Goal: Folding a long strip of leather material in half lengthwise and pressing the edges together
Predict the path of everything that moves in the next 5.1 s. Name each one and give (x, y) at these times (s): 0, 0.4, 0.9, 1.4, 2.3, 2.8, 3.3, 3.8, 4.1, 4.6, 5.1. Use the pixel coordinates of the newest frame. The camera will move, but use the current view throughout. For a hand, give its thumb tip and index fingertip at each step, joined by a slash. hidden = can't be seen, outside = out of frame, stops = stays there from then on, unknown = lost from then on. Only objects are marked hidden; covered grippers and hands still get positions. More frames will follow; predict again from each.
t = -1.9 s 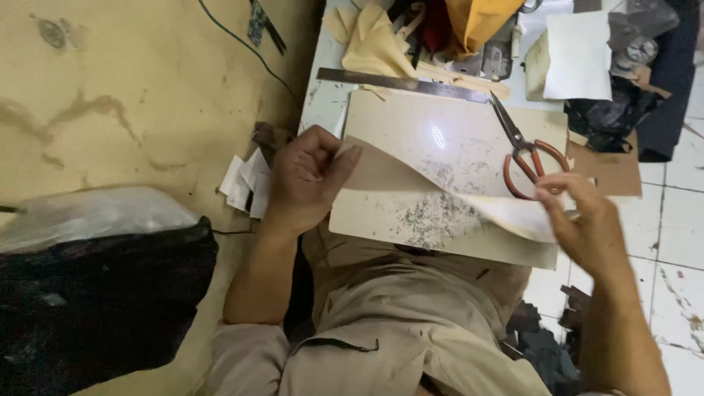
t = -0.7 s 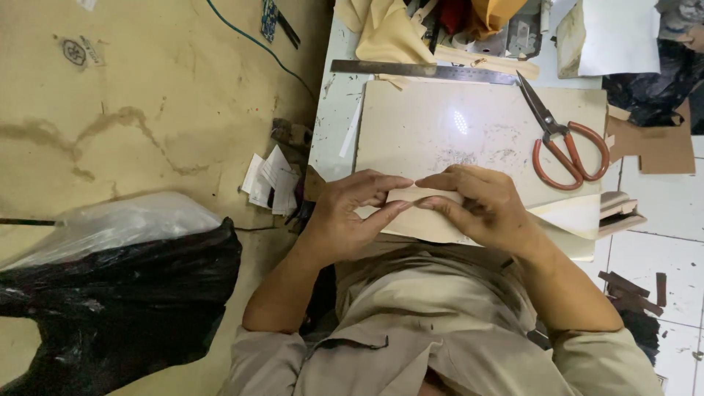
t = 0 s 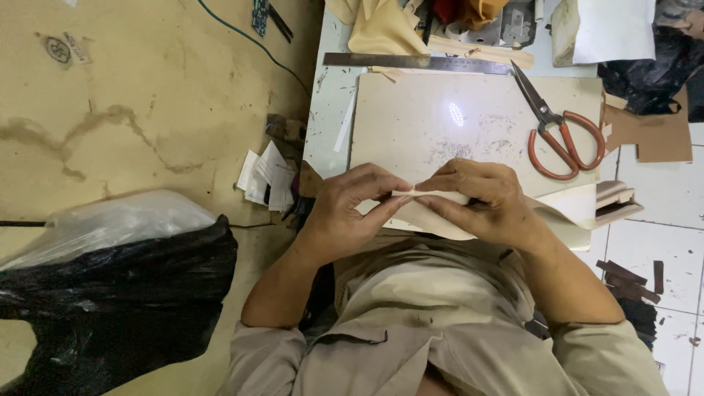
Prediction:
left hand: (407, 198)/(411, 187) (408, 196)/(410, 188) (405, 196)/(409, 192) (401, 195)/(405, 195) (409, 201)/(413, 202) (418, 207)/(416, 200) (411, 197)/(413, 196) (413, 197)/(415, 196) (420, 201)/(420, 196) (419, 200)/(423, 197) (421, 202)/(426, 198)
right hand: (419, 198)/(415, 188) (421, 197)/(417, 190) (422, 199)/(420, 194) (429, 198)/(430, 188) (430, 204)/(429, 201) (429, 207)/(426, 204) (434, 204)/(433, 196) (437, 205)/(435, 196) (437, 205)/(436, 198) (437, 206)/(434, 197) (443, 204)/(443, 200)

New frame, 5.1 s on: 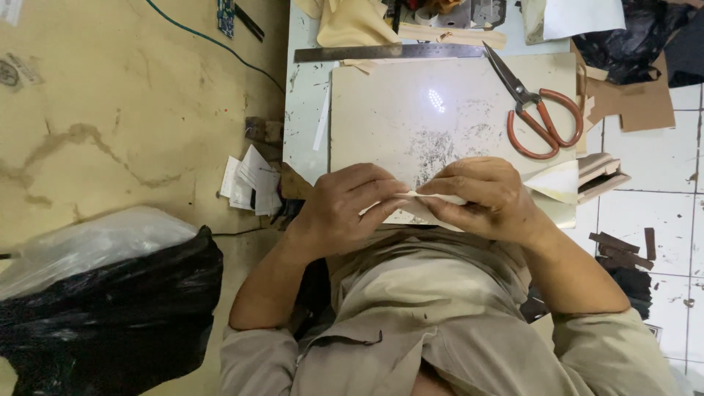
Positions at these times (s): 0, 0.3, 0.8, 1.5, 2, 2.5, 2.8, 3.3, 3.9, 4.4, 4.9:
long beige leather strip: (442, 216) (442, 217) (438, 216) (440, 215) (439, 218) (440, 218) (440, 215) (443, 219) (438, 203) (443, 185) (453, 156)
left hand: (399, 197)/(404, 193) (407, 196)/(408, 195) (407, 195)/(404, 192) (416, 196)/(410, 195) (415, 198)/(411, 197) (422, 196)/(416, 195) (418, 196)/(414, 195) (428, 197)/(422, 194) (412, 182)/(412, 180) (420, 163)/(420, 161) (436, 134)/(436, 132)
right hand: (422, 197)/(422, 193) (421, 200)/(421, 196) (431, 200)/(428, 195) (435, 200)/(434, 191) (431, 202)/(427, 195) (432, 201)/(429, 192) (441, 198)/(439, 191) (438, 201)/(437, 197) (441, 187)/(439, 177) (439, 171)/(438, 161) (449, 140)/(445, 133)

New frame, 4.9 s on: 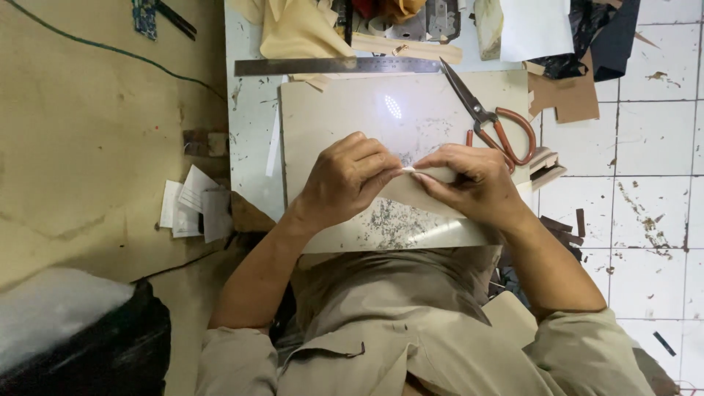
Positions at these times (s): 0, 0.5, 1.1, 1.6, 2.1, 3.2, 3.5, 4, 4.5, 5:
long beige leather strip: (420, 192) (428, 174) (424, 178) (425, 186) (430, 189) (439, 197) (442, 200) (445, 198) (447, 200) (445, 186)
left hand: (401, 170)/(401, 167) (416, 151)/(415, 152) (402, 158)/(400, 159) (412, 164)/(412, 165) (416, 166)/(416, 166) (426, 173)/(427, 173) (427, 177)/(430, 176) (429, 177)/(431, 176) (432, 180)/(434, 178) (414, 173)/(416, 173)
right hand: (415, 175)/(411, 168) (427, 157)/(424, 152) (425, 164)/(418, 158) (421, 173)/(416, 168) (429, 175)/(424, 170) (438, 182)/(433, 177) (437, 184)/(431, 181) (446, 183)/(442, 179) (448, 188)/(444, 182) (437, 191)/(438, 159)

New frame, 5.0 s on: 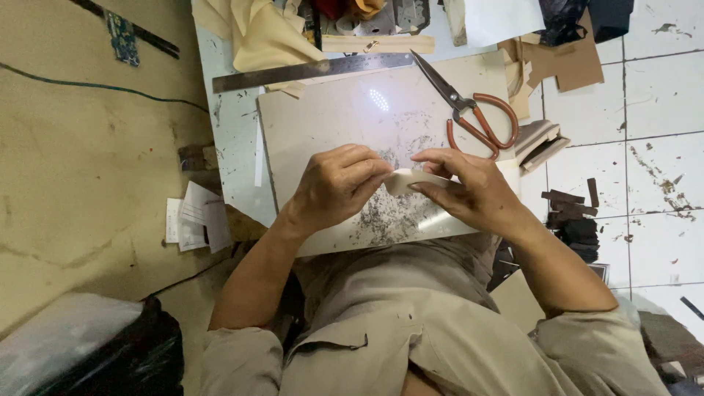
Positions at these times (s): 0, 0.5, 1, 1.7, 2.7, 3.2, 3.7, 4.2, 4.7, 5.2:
long beige leather strip: (420, 181) (433, 190) (443, 173) (413, 179) (393, 188) (396, 184) (398, 186) stops
left hand: (389, 172)/(390, 172) (350, 184)/(345, 176) (325, 179)/(321, 180) (324, 181)/(326, 181) (350, 175)/(354, 174) (363, 176)/(365, 171) (369, 177)/(371, 179) (368, 178)/(370, 178) (373, 179)/(375, 180) (374, 180)/(376, 181)
right hand: (415, 187)/(411, 156) (524, 199)/(496, 197) (576, 167)/(590, 172) (551, 123)/(554, 95) (370, 179)/(366, 168) (378, 179)/(369, 171) (377, 181)/(371, 177) (382, 180)/(374, 177) (385, 182)/(378, 178) (390, 181)/(384, 177)

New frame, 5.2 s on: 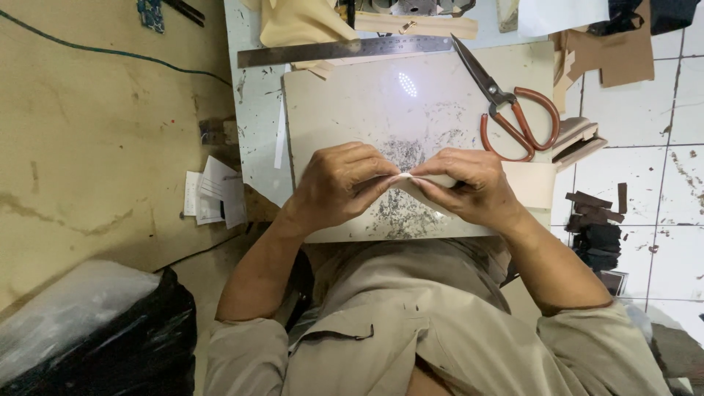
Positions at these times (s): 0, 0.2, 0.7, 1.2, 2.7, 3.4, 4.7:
left hand: (396, 177)/(398, 177) (398, 176)/(400, 179) (396, 177)/(398, 178) (406, 183)/(406, 183) (402, 181)/(402, 179) (411, 183)/(412, 183) (416, 181)/(417, 183)
right hand: (413, 178)/(407, 174) (412, 180)/(407, 178) (416, 181)/(411, 175) (414, 184)/(410, 182) (420, 182)/(417, 174) (421, 185)/(416, 178) (433, 183)/(429, 181)

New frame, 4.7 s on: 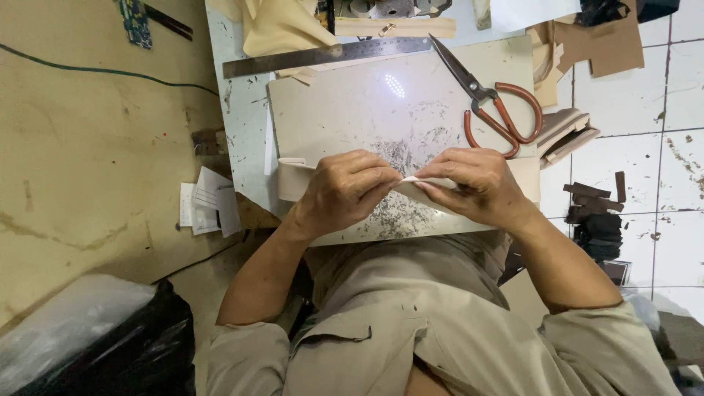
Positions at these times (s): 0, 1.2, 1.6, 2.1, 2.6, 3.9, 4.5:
left hand: (399, 179)/(400, 181) (407, 180)/(409, 180) (413, 181)/(415, 180) (414, 177)/(416, 178) (421, 177)/(424, 177) (432, 176)/(435, 177) (435, 173)/(434, 175)
right hand: (416, 181)/(411, 178) (429, 181)/(426, 181) (426, 183)/(424, 183) (435, 179)/(431, 175) (437, 181)/(434, 181) (447, 181)/(442, 180) (456, 178)/(450, 175)

